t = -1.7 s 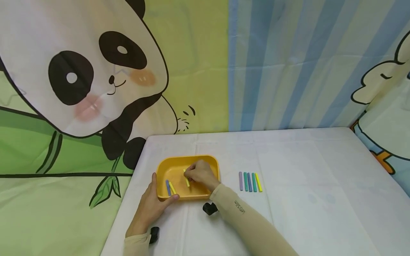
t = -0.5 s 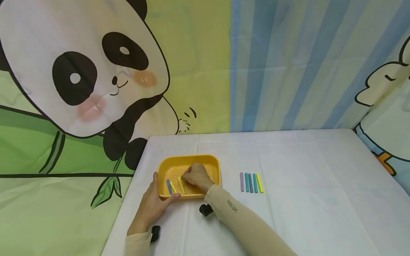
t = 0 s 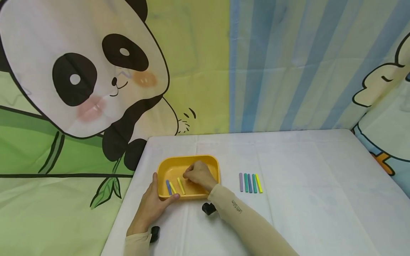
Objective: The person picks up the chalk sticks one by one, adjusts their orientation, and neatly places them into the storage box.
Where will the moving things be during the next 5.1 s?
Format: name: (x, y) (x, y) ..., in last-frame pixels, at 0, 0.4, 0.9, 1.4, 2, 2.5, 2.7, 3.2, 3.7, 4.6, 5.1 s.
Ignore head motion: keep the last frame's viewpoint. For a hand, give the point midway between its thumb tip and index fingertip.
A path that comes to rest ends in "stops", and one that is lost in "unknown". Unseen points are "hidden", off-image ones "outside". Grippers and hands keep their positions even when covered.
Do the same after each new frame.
right hand: (182, 177) (185, 174) (189, 170) (195, 166) (208, 165) (221, 163) (225, 163) (238, 165) (251, 169) (260, 181) (259, 181)

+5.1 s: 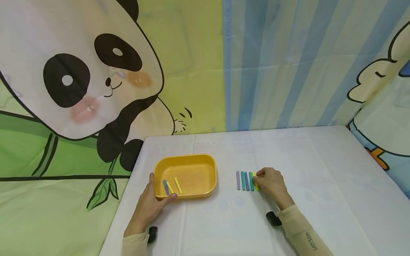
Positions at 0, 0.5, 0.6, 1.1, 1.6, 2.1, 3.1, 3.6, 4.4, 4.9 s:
bright yellow chalk stick: (256, 181) (255, 181) (256, 181) (256, 180) (254, 176) (244, 172) (211, 170) (200, 172) (187, 175) (184, 180)
right hand: (256, 179) (255, 179) (256, 179) (255, 179) (253, 174) (242, 169) (208, 167) (197, 170) (185, 175) (182, 181)

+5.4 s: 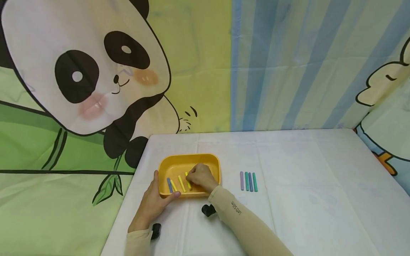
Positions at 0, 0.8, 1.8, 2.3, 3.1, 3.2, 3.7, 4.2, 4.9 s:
right hand: (186, 180) (187, 177) (194, 169) (203, 165) (231, 168) (234, 168) (249, 171) (257, 175) (258, 179)

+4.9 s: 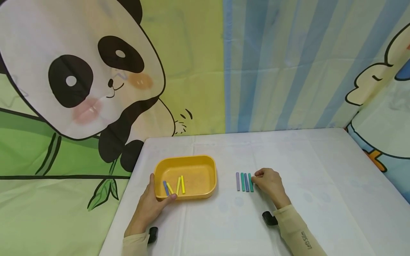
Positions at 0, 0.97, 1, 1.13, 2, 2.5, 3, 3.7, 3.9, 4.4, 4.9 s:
green chalk stick: (251, 183) (251, 183) (251, 183) (251, 183) (251, 182) (251, 179) (243, 177) (228, 172) (223, 172) (212, 172) (201, 173)
right hand: (254, 179) (254, 179) (253, 179) (252, 179) (250, 179) (249, 177) (242, 173) (225, 169) (221, 168) (209, 168) (198, 170)

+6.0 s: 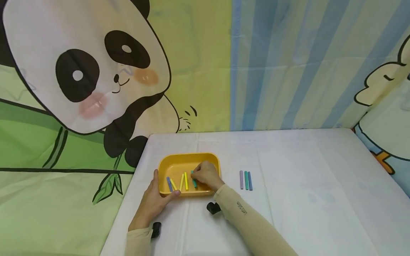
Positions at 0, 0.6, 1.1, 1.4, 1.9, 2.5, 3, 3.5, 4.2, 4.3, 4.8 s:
right hand: (191, 178) (191, 179) (191, 176) (191, 173) (196, 167) (212, 163) (226, 165) (241, 167) (251, 176) stops

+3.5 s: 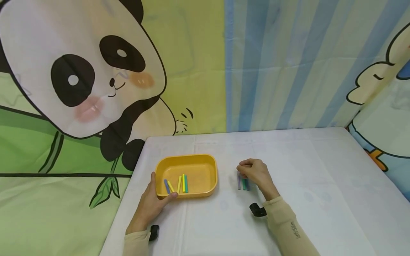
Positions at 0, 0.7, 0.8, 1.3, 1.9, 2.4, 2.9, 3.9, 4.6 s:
blue chalk stick: (247, 184) (247, 184) (247, 184) (247, 184) (245, 181) (245, 181) (246, 177) (218, 170) (197, 173)
right hand: (237, 167) (247, 176) (248, 177) (247, 178) (246, 178) (246, 178) (246, 173) (219, 165) (198, 168)

